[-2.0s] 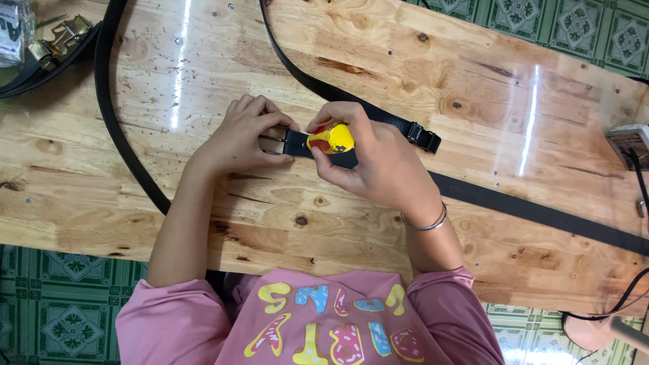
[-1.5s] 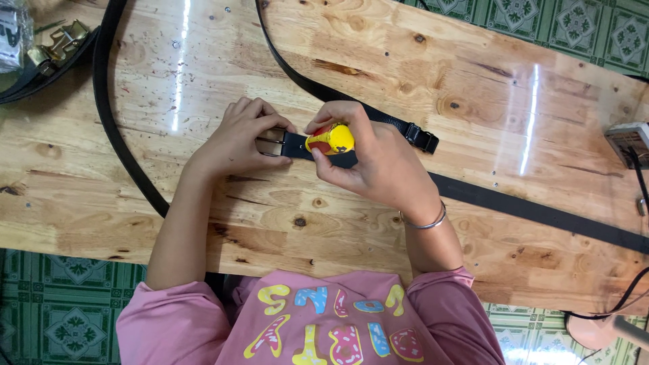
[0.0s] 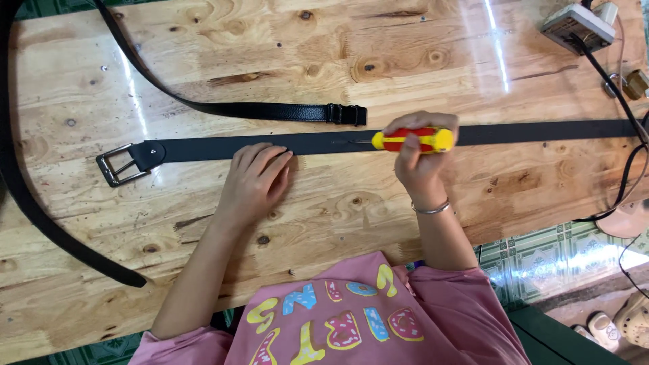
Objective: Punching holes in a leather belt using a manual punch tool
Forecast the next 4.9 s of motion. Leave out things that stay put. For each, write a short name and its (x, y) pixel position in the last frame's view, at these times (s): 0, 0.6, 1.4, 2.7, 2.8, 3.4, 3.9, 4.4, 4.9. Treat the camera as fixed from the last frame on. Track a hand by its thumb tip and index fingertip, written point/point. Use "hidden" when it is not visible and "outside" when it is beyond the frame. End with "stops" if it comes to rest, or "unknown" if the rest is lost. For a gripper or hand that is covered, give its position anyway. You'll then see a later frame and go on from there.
red and yellow screwdriver: (408, 141) (425, 122) (432, 128) (432, 125) (432, 127) (294, 116) (279, 114) (277, 108) (366, 121)
right hand: (407, 133)/(417, 126) (402, 110)/(407, 108) (404, 111)/(421, 116) (403, 108)/(417, 111) (400, 111)/(416, 114) (291, 132)/(297, 108) (278, 138)/(281, 110) (272, 131)/(280, 104) (334, 122)/(343, 123)

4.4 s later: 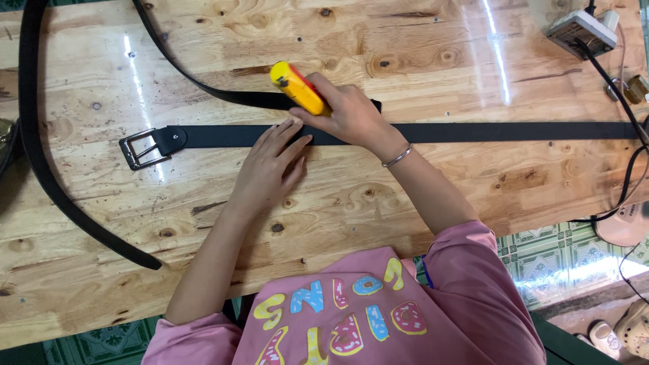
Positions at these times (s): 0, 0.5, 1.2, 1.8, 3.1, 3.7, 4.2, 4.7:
red and yellow screwdriver: (301, 91) (384, 108) (594, 131) (585, 119) (530, 111) (554, 126) (580, 147) (598, 142)
right hand: (295, 114)/(304, 88) (353, 109)/(362, 110) (582, 120)/(598, 114) (569, 110)/(587, 105) (537, 89)/(540, 85) (566, 101)/(563, 98) (592, 126)/(585, 125) (604, 121)/(589, 124)

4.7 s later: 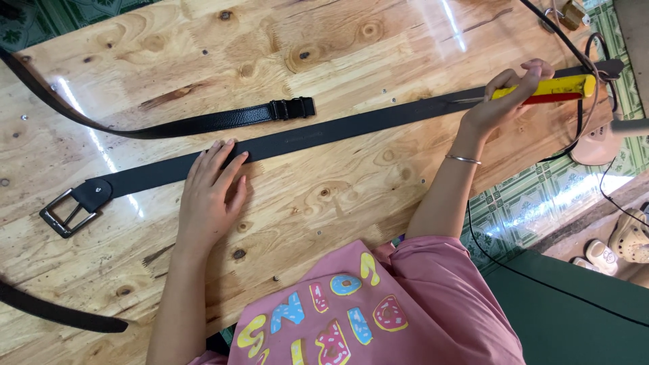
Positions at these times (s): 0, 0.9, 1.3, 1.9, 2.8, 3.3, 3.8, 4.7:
red and yellow screwdriver: (533, 91) (520, 73) (523, 73) (526, 73) (520, 79) (513, 58) (530, 71) (543, 78)
right hand: (533, 69)/(521, 74) (517, 59)/(571, 78) (532, 70)/(540, 74) (536, 68)/(548, 66) (534, 81)/(520, 68) (489, 53)/(500, 50) (515, 62)/(523, 55) (528, 68)/(556, 70)

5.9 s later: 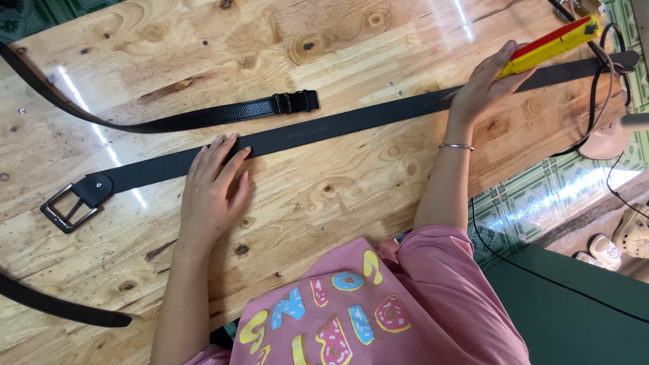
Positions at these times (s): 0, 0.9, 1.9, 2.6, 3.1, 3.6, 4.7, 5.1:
red and yellow screwdriver: (531, 57) (532, 59) (530, 60) (521, 54) (511, 53) (456, 53) (502, 70) (496, 67)
matte black belt with silver pin buckle: (343, 124) (340, 125) (340, 125) (341, 125) (343, 126) (341, 124) (232, 202) (176, 221)
left hand: (245, 174)/(249, 148) (244, 175)/(246, 151) (244, 176)/(247, 151) (245, 176)/(248, 151) (245, 176)/(248, 152) (242, 173)/(236, 148) (70, 256)/(68, 233) unknown
right hand: (509, 53)/(529, 42) (520, 52)/(528, 46) (519, 52)/(523, 46) (509, 49)/(515, 41) (485, 55)/(500, 47) (436, 51)/(449, 46) (489, 63)/(467, 70) (490, 61)/(470, 69)

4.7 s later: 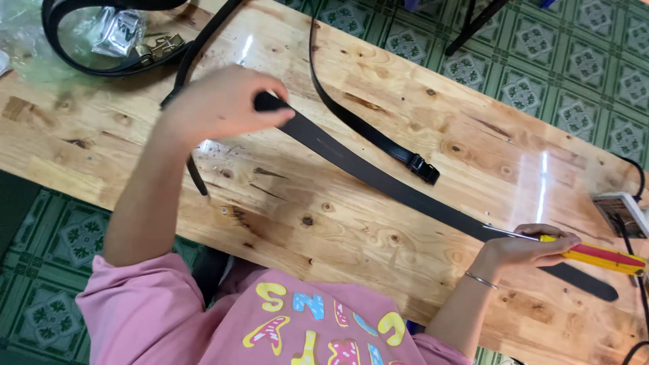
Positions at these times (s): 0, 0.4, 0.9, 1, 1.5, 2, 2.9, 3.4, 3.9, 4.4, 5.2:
red and yellow screwdriver: (582, 253) (575, 251) (568, 248) (567, 249) (531, 228) (419, 234) (392, 226) (389, 144) (388, 144) (395, 138) (400, 145)
matte black belt with silver pin buckle: (367, 172) (330, 153) (287, 131) (278, 126) (235, 104) (241, 108) (245, 115) stops
right hand: (576, 241)/(554, 236) (575, 243)/(553, 240) (577, 242)/(555, 239) (577, 241)/(555, 240) (522, 209)/(517, 208) (401, 232)/(403, 209) (372, 222)/(374, 204) (371, 141)/(394, 130) (380, 148)/(380, 133) (394, 143)/(410, 130) (388, 148)/(406, 121)

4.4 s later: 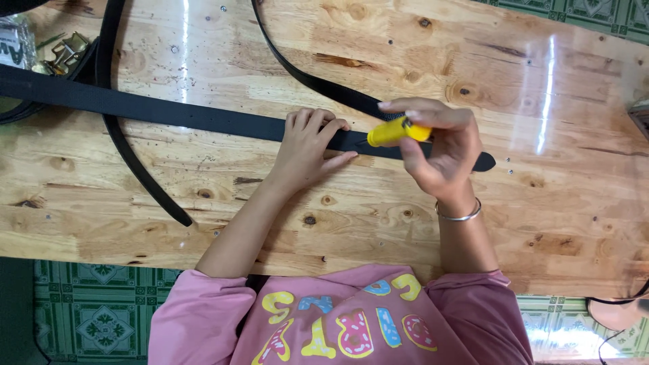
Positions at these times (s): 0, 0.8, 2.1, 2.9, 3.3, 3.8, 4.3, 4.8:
red and yellow screwdriver: (396, 132) (405, 141) (439, 148) (476, 163) (482, 162) (443, 150) (431, 150) (368, 129)
matte black belt with silver pin buckle: (195, 117) (199, 117) (211, 118) stops
right hand: (395, 139)/(414, 118) (389, 146)/(407, 107) (413, 160)/(424, 131) (473, 175)/(464, 150) (479, 173)/(472, 149) (434, 165)/(443, 134) (425, 166)/(430, 133) (352, 146)/(361, 119)

